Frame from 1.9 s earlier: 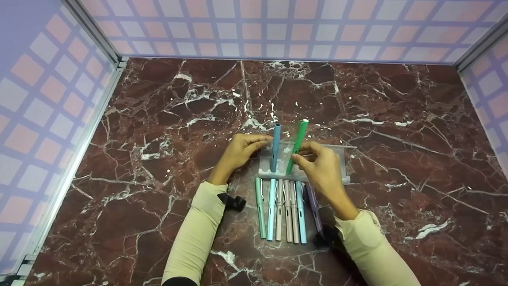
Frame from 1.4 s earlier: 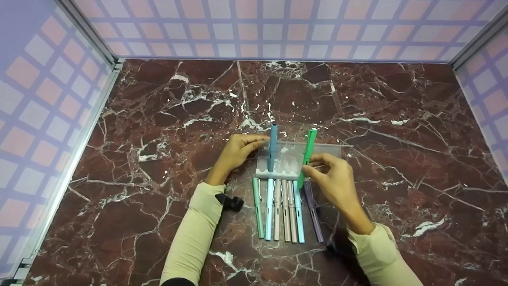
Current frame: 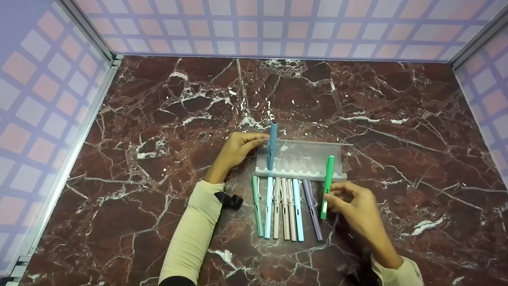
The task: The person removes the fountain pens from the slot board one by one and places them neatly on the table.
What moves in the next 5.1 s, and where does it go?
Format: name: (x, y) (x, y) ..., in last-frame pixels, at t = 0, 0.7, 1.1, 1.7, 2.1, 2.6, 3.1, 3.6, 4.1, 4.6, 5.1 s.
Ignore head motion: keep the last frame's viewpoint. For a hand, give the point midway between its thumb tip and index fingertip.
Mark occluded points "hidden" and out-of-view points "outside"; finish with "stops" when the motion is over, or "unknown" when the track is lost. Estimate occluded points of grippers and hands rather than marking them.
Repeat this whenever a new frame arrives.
bright green fountain pen: (327, 188) (329, 204) (327, 210) (325, 212) stops
right hand: (323, 190) (325, 206) (324, 213) (323, 214) (320, 213) (319, 212) (319, 208) (315, 188) (290, 159) (270, 154) (267, 156)

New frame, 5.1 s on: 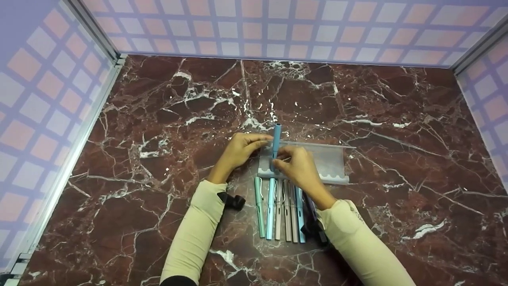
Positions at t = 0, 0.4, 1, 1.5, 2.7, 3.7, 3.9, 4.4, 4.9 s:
steel blue fountain pen: (275, 147) (276, 146) (289, 145) (301, 150) (331, 180) (341, 209) (341, 213) (338, 215) (335, 213)
right hand: (270, 157) (270, 155) (283, 151) (295, 158) (325, 186) (337, 213) (338, 216) (336, 218) (330, 218)

